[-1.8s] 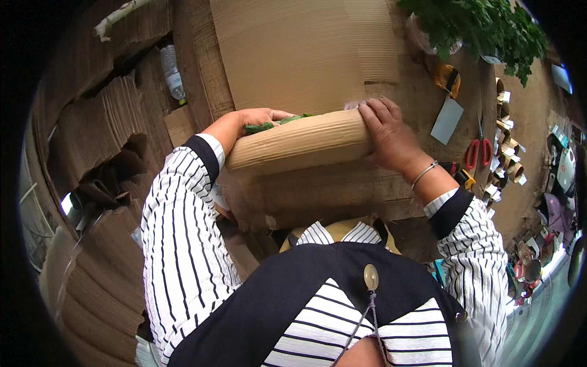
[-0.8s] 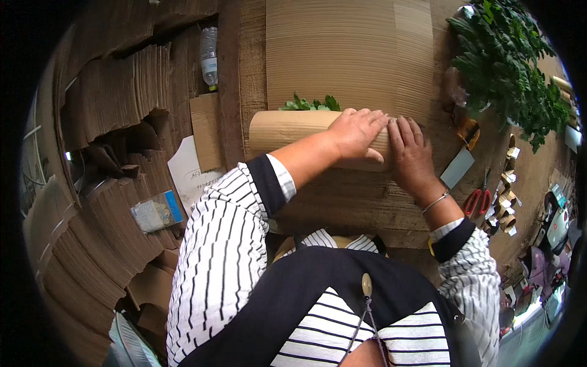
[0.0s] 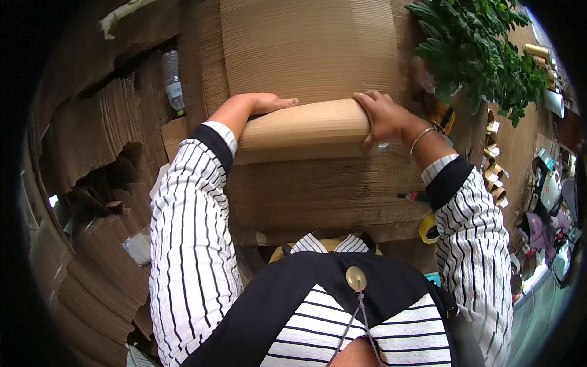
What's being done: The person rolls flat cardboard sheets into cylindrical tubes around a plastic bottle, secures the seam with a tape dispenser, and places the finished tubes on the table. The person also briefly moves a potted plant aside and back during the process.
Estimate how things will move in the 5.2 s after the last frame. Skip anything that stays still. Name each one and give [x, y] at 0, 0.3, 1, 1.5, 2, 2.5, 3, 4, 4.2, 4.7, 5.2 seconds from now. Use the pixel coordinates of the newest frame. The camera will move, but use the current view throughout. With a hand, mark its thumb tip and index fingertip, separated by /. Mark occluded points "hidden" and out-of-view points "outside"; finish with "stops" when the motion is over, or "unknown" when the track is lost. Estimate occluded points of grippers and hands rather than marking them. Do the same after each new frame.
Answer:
rolled corrugated cardboard sheet: [303, 127] [300, 124] [303, 123] [300, 196] [300, 205] [300, 195] [301, 189] [305, 180] [306, 174] [301, 157] [305, 142]
leafy plant in plastic-wrapped pot: [385, 145] [378, 129] [363, 113] [363, 193] hidden hidden hidden hidden hidden [373, 142] [368, 124]
left hand: [298, 102]/[283, 109] [327, 112]/[319, 92] [338, 134]/[340, 97] [341, 214]/[345, 171] [348, 219]/[351, 180] [347, 206]/[346, 169] [345, 200]/[336, 166] [342, 191]/[339, 155] [344, 184]/[345, 148] [339, 173]/[341, 129] [337, 149]/[342, 104]
right hand: [368, 148]/[357, 95] [363, 137]/[352, 96] [364, 129]/[357, 120] [360, 213]/[363, 189] [351, 221]/[357, 192] [357, 211]/[354, 181] [363, 209]/[361, 167] [360, 200]/[361, 156] [360, 192]/[359, 143] [356, 190]/[365, 138] [362, 164]/[367, 114]

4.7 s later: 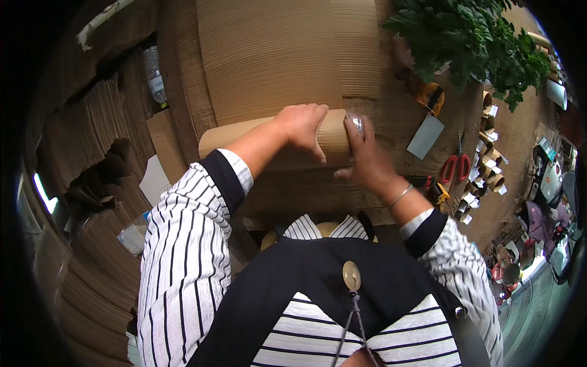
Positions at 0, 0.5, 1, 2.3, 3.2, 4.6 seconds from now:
rolled corrugated cardboard sheet: [280, 142] [283, 127] [272, 103] [276, 169] [290, 179] [317, 162]
leafy plant in plastic-wrapped pot: [356, 125] [350, 106] [343, 88] [346, 157] hidden hidden
left hand: [320, 158]/[322, 113] [316, 133]/[323, 86] [303, 111]/[316, 69] [313, 183]/[318, 132] [343, 202]/[348, 175] [372, 200]/[375, 163]
right hand: [339, 175]/[347, 121] [343, 148]/[349, 96] [334, 112]/[352, 90] [344, 163]/[339, 150] [350, 214]/[346, 166] [357, 210]/[339, 167]

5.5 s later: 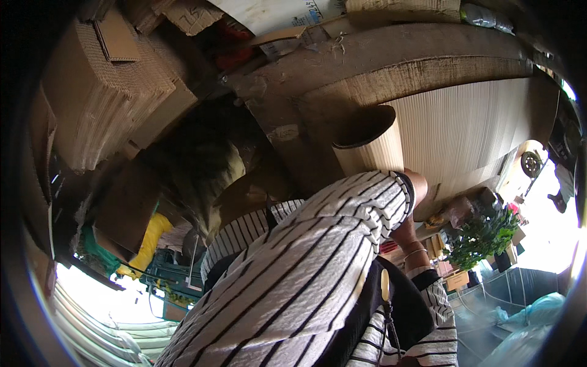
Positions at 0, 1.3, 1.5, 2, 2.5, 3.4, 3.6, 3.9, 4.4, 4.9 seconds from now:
rolled corrugated cardboard sheet: [376, 154] [344, 166] [337, 152] [326, 170] [323, 176] [333, 170] [334, 166] [341, 163] [353, 153] [362, 172]
left hand: [382, 232]/[402, 208] [334, 190]/[360, 169] [333, 195]/[362, 170] [303, 172]/[326, 138] [293, 156]/[313, 127] [346, 200]/[353, 165] [351, 204]/[358, 169] [353, 201]/[358, 172] [379, 207]/[381, 184] [350, 100]/[353, 94]
right hand: [375, 228]/[397, 194] [347, 212]/[385, 193] [343, 208]/[376, 186] [328, 213]/[352, 201] [329, 214]/[342, 206] [342, 223]/[373, 193] [349, 220]/[376, 184] [349, 219]/[385, 196] [362, 228]/[394, 196] [366, 234]/[399, 200]

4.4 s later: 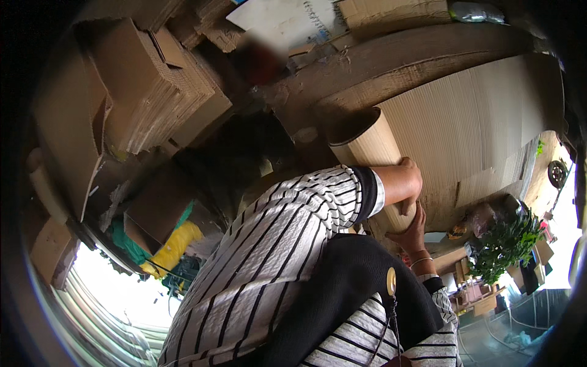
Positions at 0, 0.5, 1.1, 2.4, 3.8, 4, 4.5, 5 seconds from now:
rolled corrugated cardboard sheet: [378, 161] [384, 173] [385, 176] [378, 167] [364, 151] [362, 151] [369, 157] [374, 166]
leafy plant in plastic-wrapped pot: hidden hidden hidden [387, 195] hidden hidden [394, 215] [395, 211]
red and black utility knife: [404, 237] [404, 237] [404, 237] [404, 237] [385, 118] [384, 113] [405, 165] [413, 222]
left hand: [402, 212]/[405, 190] [366, 103]/[369, 99] [376, 116]/[375, 113] [356, 183]/[401, 175] [384, 196]/[390, 187] [382, 193]/[387, 184] [375, 192]/[393, 182] [366, 187]/[395, 187]
right hand: [386, 235]/[417, 202] [391, 241]/[422, 206] [392, 241]/[422, 207] [411, 243]/[415, 241] [391, 134]/[382, 107] [389, 126]/[379, 103] [402, 179]/[399, 158] [411, 232]/[411, 215]

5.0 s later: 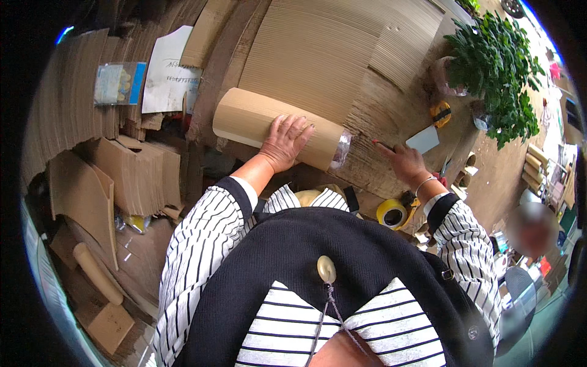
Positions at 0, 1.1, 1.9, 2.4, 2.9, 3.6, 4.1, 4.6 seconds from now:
rolled corrugated cardboard sheet: [280, 127] [269, 124] [277, 143] [264, 138] [266, 140] [268, 141] [275, 136] [275, 143]
leafy plant in plastic-wrapped pot: [342, 149] hidden hidden [334, 137] [329, 142] [329, 139] [327, 143] [324, 149]
left hand: [297, 148]/[312, 127] [296, 156]/[309, 126] [325, 133]/[329, 125] [315, 124]/[320, 125] [299, 141]/[316, 129] [312, 128]/[318, 126] [297, 152]/[318, 134] [296, 158]/[313, 134]
right hand: [396, 161]/[380, 145] [316, 156]/[326, 118] [317, 182]/[318, 144] [312, 158]/[306, 143] [306, 163]/[300, 150] [308, 161]/[302, 146] [305, 161]/[301, 146] [383, 193]/[406, 191]

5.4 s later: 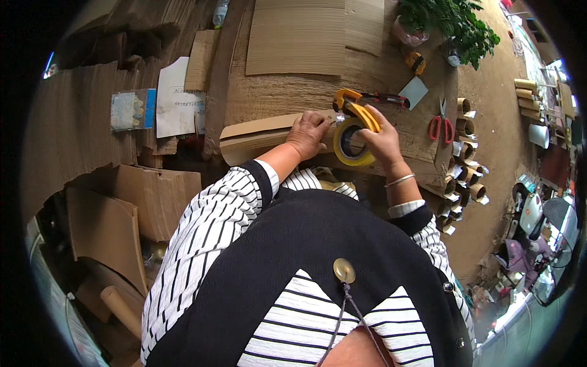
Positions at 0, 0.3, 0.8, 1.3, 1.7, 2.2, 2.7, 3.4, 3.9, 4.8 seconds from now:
rolled corrugated cardboard sheet: [277, 138] [276, 140] [277, 142] [278, 139] [279, 137] [278, 136] [276, 131] [268, 92] [276, 92] [274, 133]
leafy plant in plastic-wrapped pot: [338, 120] hidden hidden hidden [342, 124] [336, 123] [330, 126] [327, 75] [325, 82] [323, 116]
yellow tape dispenser: [354, 131] [344, 128] [344, 130] [352, 130] [344, 164] [337, 167] [345, 208] [339, 100] [341, 153] [330, 159]
left hand: [323, 146]/[329, 122] [327, 148]/[334, 124] [330, 150]/[335, 129] [331, 150]/[334, 126] [326, 151]/[334, 122] [324, 149]/[329, 111] [318, 147]/[322, 103] [308, 98]/[317, 66] [307, 98]/[313, 59] [298, 135]/[315, 98]
right hand: [361, 129]/[367, 105] [348, 125]/[356, 102] [343, 125]/[358, 116] [352, 130]/[362, 108] [344, 177]/[356, 149] [336, 181]/[346, 155] [341, 228]/[352, 204] [328, 120]/[341, 96] [336, 174]/[344, 150] [322, 181]/[334, 157]

